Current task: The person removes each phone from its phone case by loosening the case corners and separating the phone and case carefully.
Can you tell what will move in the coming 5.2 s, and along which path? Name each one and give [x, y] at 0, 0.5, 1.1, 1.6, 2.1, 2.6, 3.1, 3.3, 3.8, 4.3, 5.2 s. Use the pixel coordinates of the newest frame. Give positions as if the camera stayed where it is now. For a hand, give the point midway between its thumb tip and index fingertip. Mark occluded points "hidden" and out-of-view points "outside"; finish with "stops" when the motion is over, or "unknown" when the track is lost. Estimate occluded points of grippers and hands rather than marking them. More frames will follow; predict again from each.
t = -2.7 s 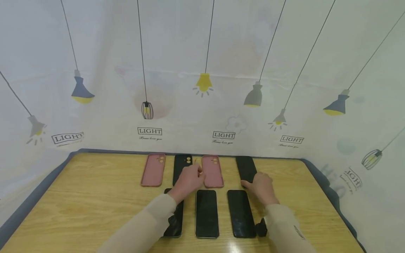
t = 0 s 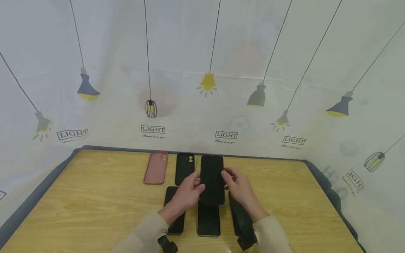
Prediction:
black smartphone: [212, 180] [212, 183] [211, 183] [210, 185] [211, 186] [211, 189] [211, 188] [211, 187] [208, 180] [202, 172] [202, 170]
black phone case: [212, 181] [212, 183] [211, 184] [210, 185] [211, 187] [211, 189] [211, 188] [211, 187] [208, 180] [202, 172] [202, 170]
left hand: [205, 177] [204, 179] [203, 179] [202, 179] [204, 182] [202, 182] [201, 181] [201, 180] [199, 177] [195, 171] [196, 170]
right hand: [221, 169] [220, 162] [222, 164] [222, 166] [225, 168] [225, 171] [224, 172] [225, 171] [219, 168] [210, 182] [212, 180]

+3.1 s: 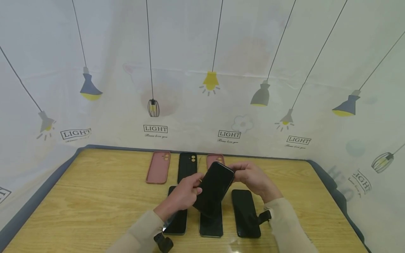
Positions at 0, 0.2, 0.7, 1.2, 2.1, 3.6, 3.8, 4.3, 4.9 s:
black smartphone: [214, 188] [214, 187] [210, 180] [204, 172] [205, 170] [206, 169] [205, 170] [204, 171] [205, 173]
black phone case: [214, 188] [214, 187] [210, 180] [204, 172] [205, 170] [206, 169] [205, 170] [204, 171] [205, 173]
left hand: [203, 181] [204, 180] [202, 177] [198, 171] [198, 170] [200, 170] [199, 170] stops
right hand: [226, 172] [228, 171] [222, 168] [213, 182] [214, 181] [216, 177] [215, 178] [213, 182] [216, 184]

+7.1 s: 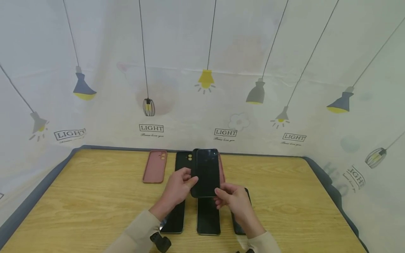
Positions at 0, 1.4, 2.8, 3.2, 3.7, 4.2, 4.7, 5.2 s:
black smartphone: [208, 173] [238, 176] [265, 195] [269, 204] [270, 210] stops
black phone case: [195, 171] [211, 171] [219, 166] [221, 165] [223, 165] [224, 165] [229, 163] [234, 163]
left hand: [196, 172] [205, 169] [213, 165] [214, 165] [215, 166] [216, 165] [222, 162] [227, 163]
right hand: [214, 187] [243, 190] [271, 211] [278, 218] [279, 222] [280, 226] [281, 226] [281, 203]

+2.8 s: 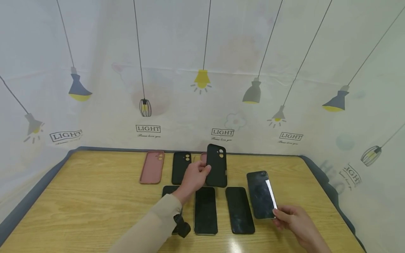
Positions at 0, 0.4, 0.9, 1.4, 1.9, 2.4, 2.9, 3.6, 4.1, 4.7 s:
black smartphone: [262, 195] [266, 203] [267, 209] stops
black phone case: [216, 166] [219, 165] [220, 165] [221, 165] [226, 163] [231, 163] [234, 164] [239, 168] stops
left hand: [210, 164] [211, 165] [212, 166] [213, 165] [219, 162] [224, 163] [227, 163] [231, 168] stops
right hand: [269, 210] [275, 217] [276, 221] [277, 225] [279, 225] [278, 202] [274, 191] [264, 183] [261, 181] [261, 182]

